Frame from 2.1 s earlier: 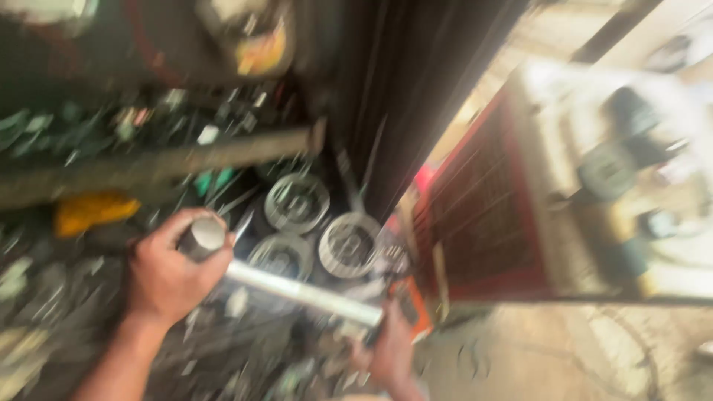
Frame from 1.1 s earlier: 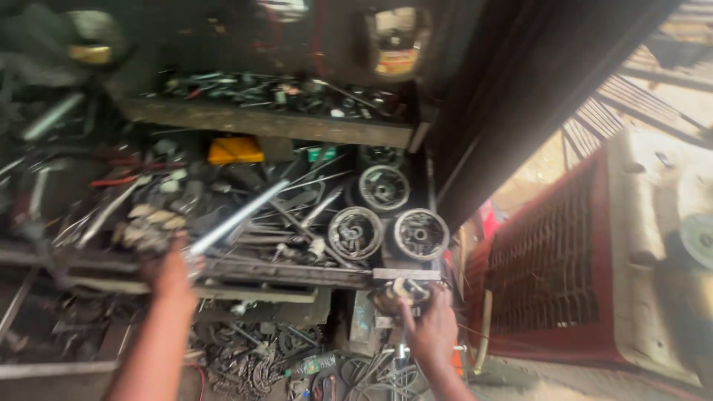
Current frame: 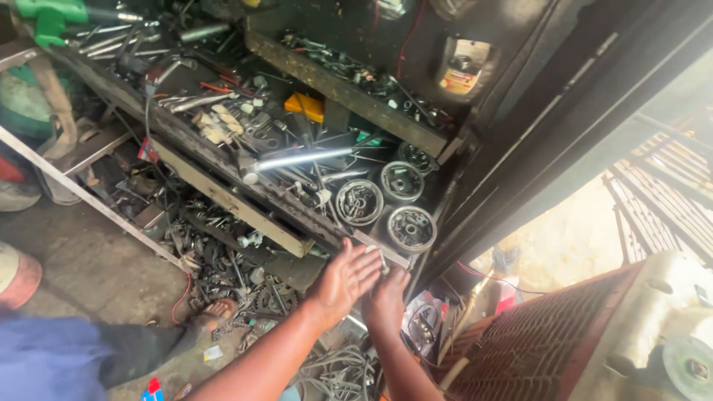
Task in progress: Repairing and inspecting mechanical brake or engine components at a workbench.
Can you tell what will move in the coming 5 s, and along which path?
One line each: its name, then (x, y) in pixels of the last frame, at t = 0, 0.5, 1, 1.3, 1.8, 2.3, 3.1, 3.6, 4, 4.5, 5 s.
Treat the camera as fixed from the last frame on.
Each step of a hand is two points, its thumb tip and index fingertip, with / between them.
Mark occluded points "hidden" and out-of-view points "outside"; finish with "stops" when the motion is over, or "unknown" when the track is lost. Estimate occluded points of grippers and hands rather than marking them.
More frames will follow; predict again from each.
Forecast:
metal brake caliper: (382, 265) (388, 266) (381, 273) (378, 273) (383, 268) (296, 156) stops
steel vise handle rod: (356, 322) (356, 322) (356, 322) (356, 322) (356, 322) (337, 300) (341, 296) stops
left hand: (344, 239)/(368, 248) (347, 279)/(344, 245) (359, 276)/(355, 238) (357, 277)/(358, 238) (363, 274)/(364, 240) (331, 248)/(355, 248) (334, 205)/(348, 221) (308, 266)/(299, 244) (302, 312)/(293, 265) (292, 310)/(299, 265) (279, 309)/(289, 266)
right hand: (372, 281)/(393, 266) (367, 271)/(391, 264) (364, 267)/(390, 255) (358, 270)/(382, 259) (362, 271)/(384, 255) (362, 318)/(380, 308) (367, 315)/(377, 310) (398, 278)/(391, 267) (360, 334)/(376, 312) stops

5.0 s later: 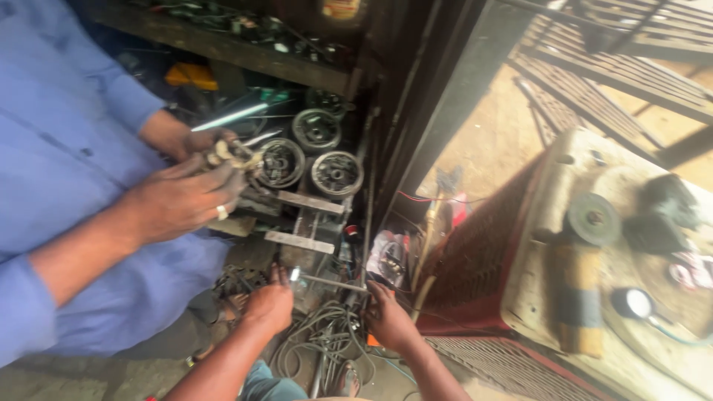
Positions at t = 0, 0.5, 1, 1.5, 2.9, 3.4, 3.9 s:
right hand: (363, 314)/(369, 282) (364, 307)/(372, 280) (364, 309)/(373, 279) (363, 305)/(385, 268) (360, 317)/(374, 272) stops

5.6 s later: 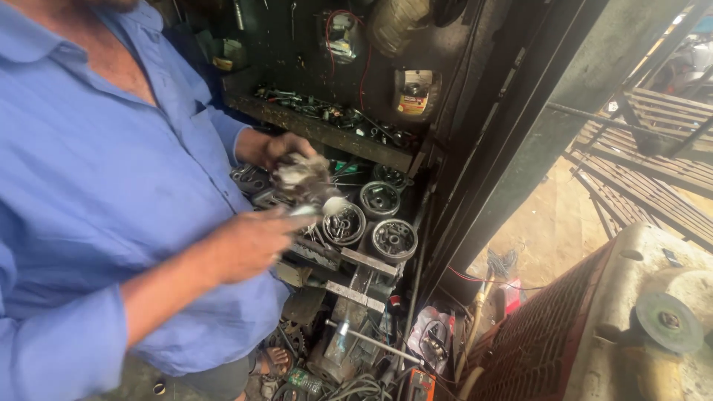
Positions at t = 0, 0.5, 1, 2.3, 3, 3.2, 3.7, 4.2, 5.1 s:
left hand: (310, 261)/(317, 240) (271, 263)/(262, 266) outside outside outside outside outside outside outside

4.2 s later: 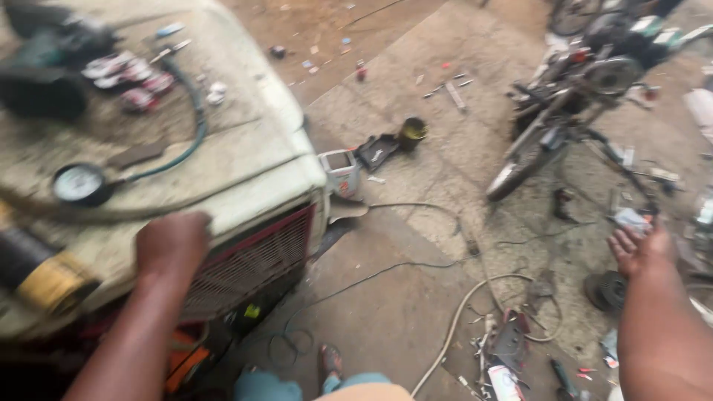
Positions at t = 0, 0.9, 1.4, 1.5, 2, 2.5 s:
left hand: (201, 230)/(203, 231) (192, 239)/(197, 242) (182, 252)/(191, 249) (192, 242)/(192, 245) (187, 244)/(188, 242) (191, 242)/(196, 238)
right hand: (663, 218)/(648, 226) (248, 236)/(254, 176) (255, 215)/(262, 187) (261, 211)/(268, 193) (275, 200)/(244, 181) (287, 225)/(258, 187)

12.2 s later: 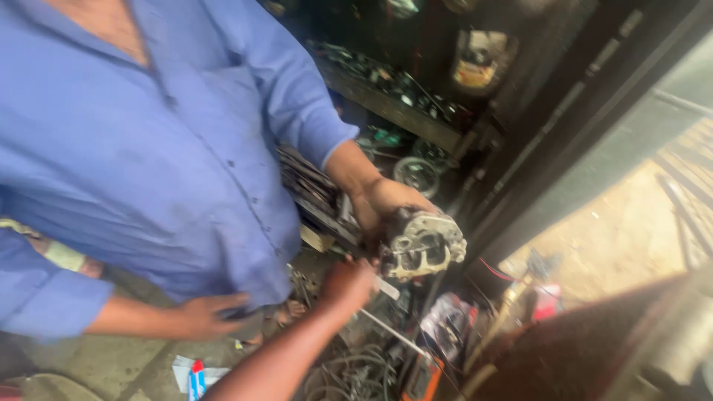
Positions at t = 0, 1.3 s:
metal brake caliper: (423, 243) (466, 320)
left hand: (372, 279)/(372, 260) (444, 290)/(461, 294)

